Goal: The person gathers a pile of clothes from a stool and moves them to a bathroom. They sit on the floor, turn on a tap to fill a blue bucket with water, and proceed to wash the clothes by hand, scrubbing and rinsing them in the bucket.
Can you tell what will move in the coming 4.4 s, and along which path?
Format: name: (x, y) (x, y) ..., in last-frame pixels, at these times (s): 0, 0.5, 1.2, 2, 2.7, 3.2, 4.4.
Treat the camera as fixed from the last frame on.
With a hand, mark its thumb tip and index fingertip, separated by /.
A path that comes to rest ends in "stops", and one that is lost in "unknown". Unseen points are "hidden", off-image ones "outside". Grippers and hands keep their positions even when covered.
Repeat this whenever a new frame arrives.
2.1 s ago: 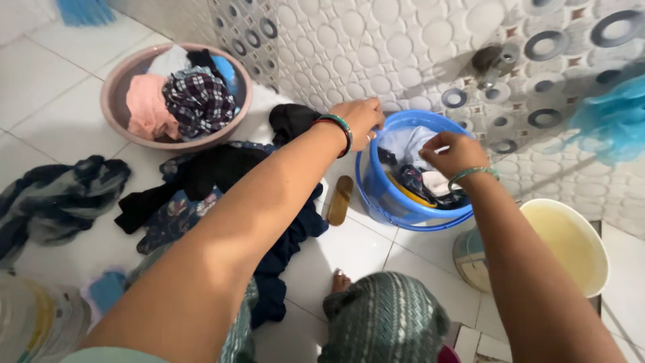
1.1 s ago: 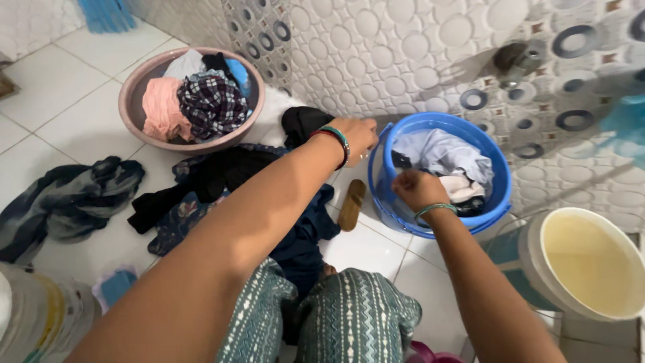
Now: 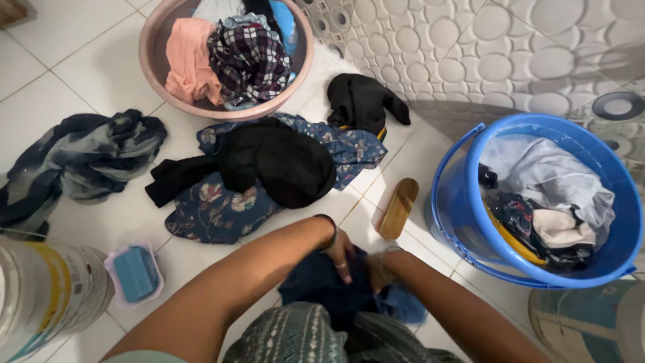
navy blue garment: (338, 285) (369, 270) (418, 277) stops
pale lavender garment: (549, 176) (549, 176) (549, 176) (549, 176) (549, 176) (549, 176) (536, 168)
left hand: (345, 283)/(351, 258) (377, 232)/(384, 209) (575, 201)/(590, 191) outside outside (592, 192)/(623, 180) (526, 170)/(515, 163)
right hand: (381, 292)/(371, 279) (404, 267)/(402, 242) (638, 228)/(639, 212) outside outside (519, 223)/(562, 181) (522, 177)/(525, 180)

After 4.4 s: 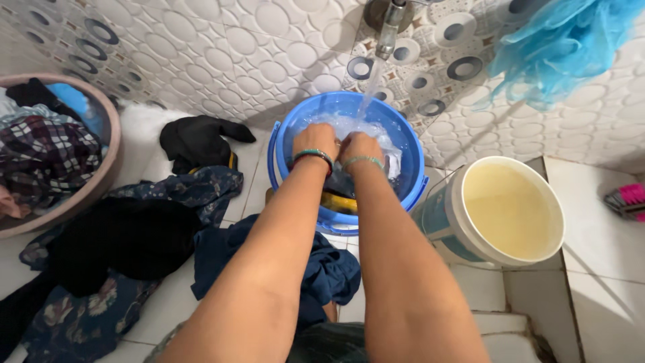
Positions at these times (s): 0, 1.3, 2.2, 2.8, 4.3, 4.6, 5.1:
black garment with grey-white print: (340, 182) (340, 187) (346, 190) (344, 190) (377, 136) (380, 132) (351, 165)
pale lavender garment: (348, 136) (359, 143) (359, 137) stops
left hand: (335, 143)/(328, 141) (349, 152)/(348, 151) (326, 173)/(326, 149) (334, 177)/(341, 169) (334, 169)/(326, 144) (348, 155)/(350, 140) (354, 120)/(338, 82)
right hand: (340, 149)/(345, 150) (345, 177)/(350, 169) (372, 89)/(374, 90) (359, 213)/(366, 191) (443, 70)/(459, 69) (430, 50)/(450, 48) (360, 116)/(355, 104)

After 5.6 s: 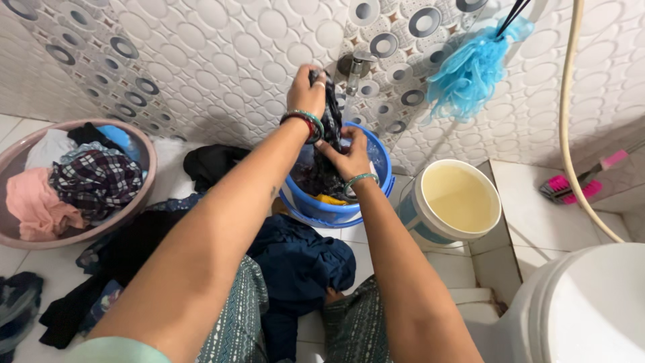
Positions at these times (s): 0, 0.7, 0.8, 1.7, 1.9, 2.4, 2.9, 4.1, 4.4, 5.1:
black garment with grey-white print: (329, 136) (318, 126) (328, 111) (324, 170) (320, 177) (324, 182) (321, 143) stops
left hand: (323, 73)/(317, 70) (269, 51)/(278, 49) (262, 37)/(271, 32) (324, 166)/(322, 156) (327, 168)/(324, 161) (326, 165)/(323, 164) (331, 94)/(327, 90) (340, 143)/(348, 131) (334, 145)/(339, 134) (330, 143)/(332, 135)
right hand: (321, 146)/(342, 135) (390, 135)/(392, 125) (413, 102)/(412, 98) (337, 196)/(343, 170) (335, 197)/(341, 177) (328, 195)/(336, 189) (336, 118)/(336, 121) (327, 116)/(325, 123) (330, 134)/(338, 132) (329, 120)/(327, 128)

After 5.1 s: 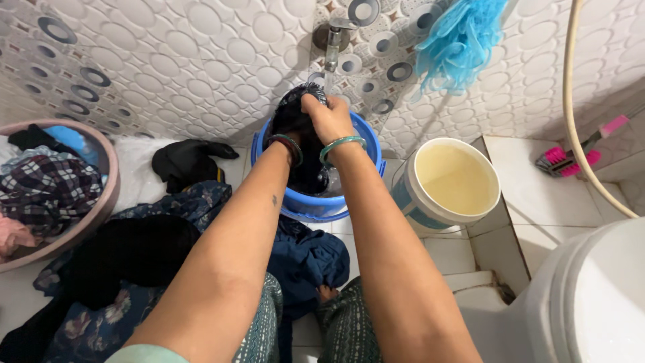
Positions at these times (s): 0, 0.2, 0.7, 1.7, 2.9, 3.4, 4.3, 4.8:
black garment with grey-white print: (302, 136) (302, 138) (304, 134) (328, 153) (312, 136) (307, 127) (319, 130) (304, 132)
left hand: (312, 131)/(313, 122) (318, 123)/(320, 115) (313, 111)/(313, 105) (284, 93)/(277, 107) (299, 88)/(295, 98) (265, 83)/(263, 94) (304, 90)/(305, 76) (299, 91)/(290, 81)
right hand: (305, 102)/(305, 113) (302, 103)/(302, 115) (301, 112)/(311, 108) (385, 132)/(373, 130) (330, 164)/(344, 146) (353, 124)/(340, 126) (331, 118)/(333, 123) (309, 104)/(296, 110)

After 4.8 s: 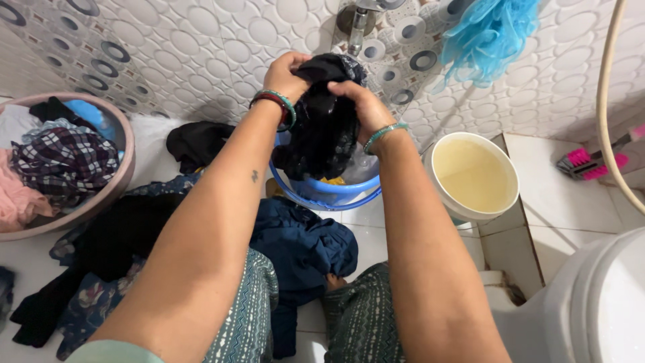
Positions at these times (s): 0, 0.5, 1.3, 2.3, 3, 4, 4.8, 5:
black garment with grey-white print: (322, 116) (332, 123) (356, 141) (324, 103) (322, 129) (333, 108) (338, 119) (336, 122)
left hand: (319, 73)/(310, 62) (317, 82)/(317, 93) (275, 57)/(272, 63) (307, 36)/(307, 35) (283, 48)/(278, 56) (286, 63)/(294, 60) (341, 85)/(343, 60) (348, 87)/(359, 65)
right hand: (332, 85)/(317, 92) (370, 55)/(355, 68) (414, 59)/(392, 85) (333, 115)/(339, 107) (357, 135)/(370, 144) (386, 83)/(390, 79) (369, 104)/(369, 82) (350, 127)/(370, 97)

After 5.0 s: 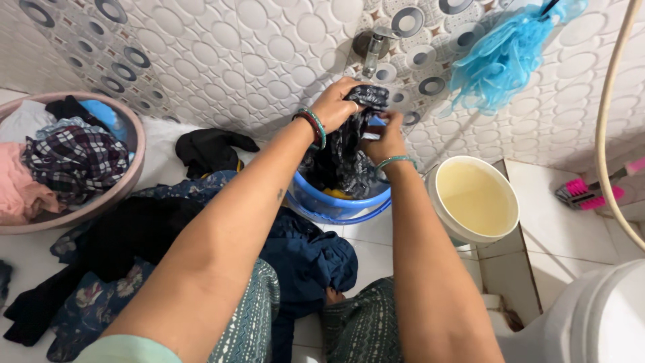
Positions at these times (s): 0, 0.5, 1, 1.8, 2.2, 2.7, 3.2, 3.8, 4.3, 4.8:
black garment with grey-white print: (348, 139) (359, 129) (354, 134) (362, 141) (339, 136) (334, 138) (335, 141) (343, 139) (359, 159) (337, 157)
left hand: (362, 107)/(374, 88) (316, 114)/(318, 93) (342, 74)/(353, 85) (354, 105)/(362, 126) (358, 116)/(355, 104) (351, 127)/(347, 116) (349, 135)/(347, 124) (345, 137)/(342, 137) (286, 82)/(292, 83) (357, 91)/(355, 96)
right hand: (360, 145)/(381, 118) (428, 93)/(439, 89) (371, 130)/(383, 105) (392, 87)/(371, 96) (330, 88)/(326, 105) (340, 110)/(353, 109) (345, 107)/(352, 104) (382, 96)/(374, 103) (450, 131)/(439, 132) (360, 130)/(358, 124)

